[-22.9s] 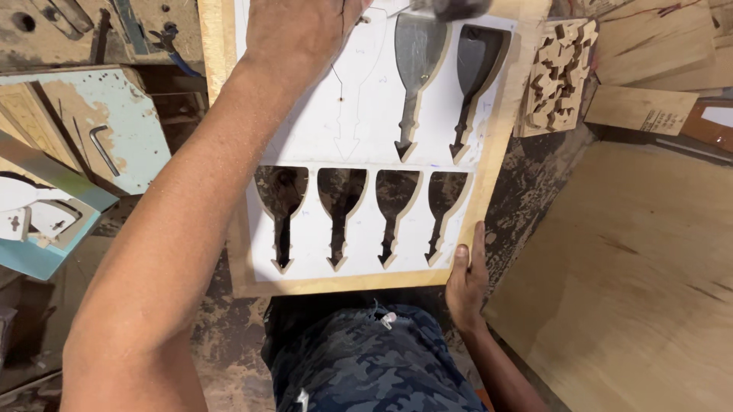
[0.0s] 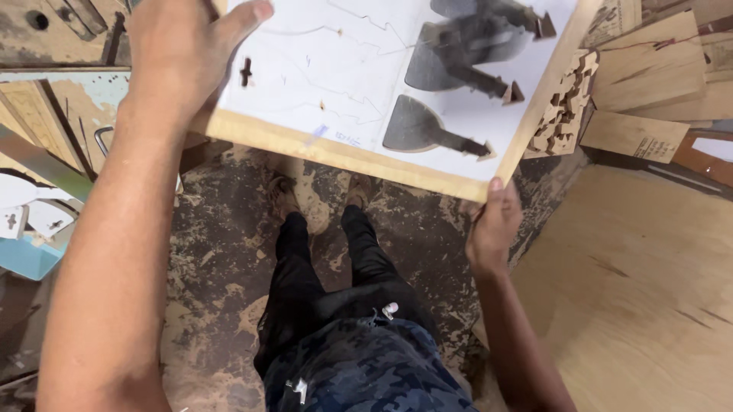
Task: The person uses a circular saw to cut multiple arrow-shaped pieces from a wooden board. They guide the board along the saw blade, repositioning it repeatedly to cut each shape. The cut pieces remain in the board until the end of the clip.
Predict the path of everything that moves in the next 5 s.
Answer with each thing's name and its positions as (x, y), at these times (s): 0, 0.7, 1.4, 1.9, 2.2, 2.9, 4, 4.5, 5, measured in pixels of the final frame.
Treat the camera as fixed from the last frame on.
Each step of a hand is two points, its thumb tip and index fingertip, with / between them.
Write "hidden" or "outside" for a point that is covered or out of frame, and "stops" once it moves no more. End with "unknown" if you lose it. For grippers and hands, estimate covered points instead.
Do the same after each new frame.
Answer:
wooden board with white paper template and arrow-shaped cutouts: (384, 69) (365, 75) (359, 82) (360, 80) (355, 75) (359, 65) (350, 60) (359, 66) (344, 81)
right hand: (497, 179)/(480, 170) (415, 133)/(441, 105) (455, 85)/(459, 64) (457, 80)/(462, 58) (459, 78)/(463, 63) (462, 75)/(464, 65) (450, 72)/(496, 30) (459, 54)/(487, 1) (469, 16)/outside

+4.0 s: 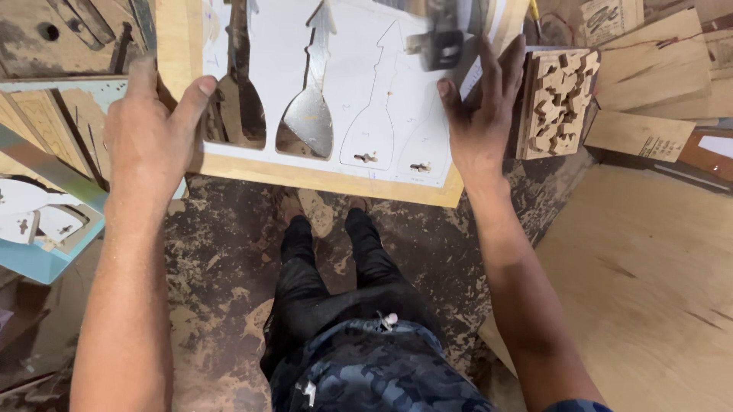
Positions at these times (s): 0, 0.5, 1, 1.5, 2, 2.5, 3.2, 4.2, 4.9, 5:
wooden board with white paper template and arrow-shaped cutouts: (341, 74) (352, 78) (337, 94) (344, 108) (346, 118) (344, 124) (328, 118) (311, 95) (305, 104) (304, 104)
right hand: (442, 82)/(485, 40) (450, 63)/(475, 12) (459, 26)/outside (445, 3)/outside (426, 8)/outside (423, 10)/outside (439, 12)/outside (435, 107)/(462, 74) (447, 84)/(466, 42) (449, 81)/(464, 38)

